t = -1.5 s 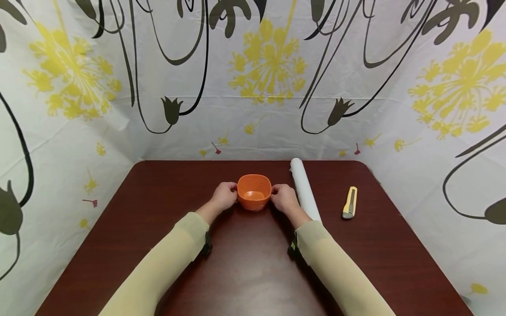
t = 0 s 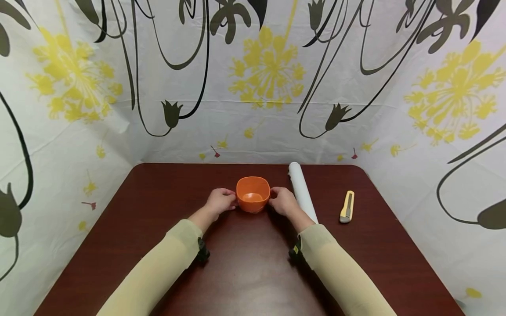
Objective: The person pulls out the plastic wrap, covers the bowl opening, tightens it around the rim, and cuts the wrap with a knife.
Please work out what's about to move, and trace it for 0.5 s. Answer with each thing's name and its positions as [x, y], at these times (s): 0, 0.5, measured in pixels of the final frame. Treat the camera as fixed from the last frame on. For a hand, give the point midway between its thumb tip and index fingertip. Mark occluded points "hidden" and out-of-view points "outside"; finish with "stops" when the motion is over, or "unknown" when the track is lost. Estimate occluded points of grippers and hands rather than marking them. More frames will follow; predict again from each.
left hand: [240, 195] [229, 187]
right hand: [273, 196] [288, 187]

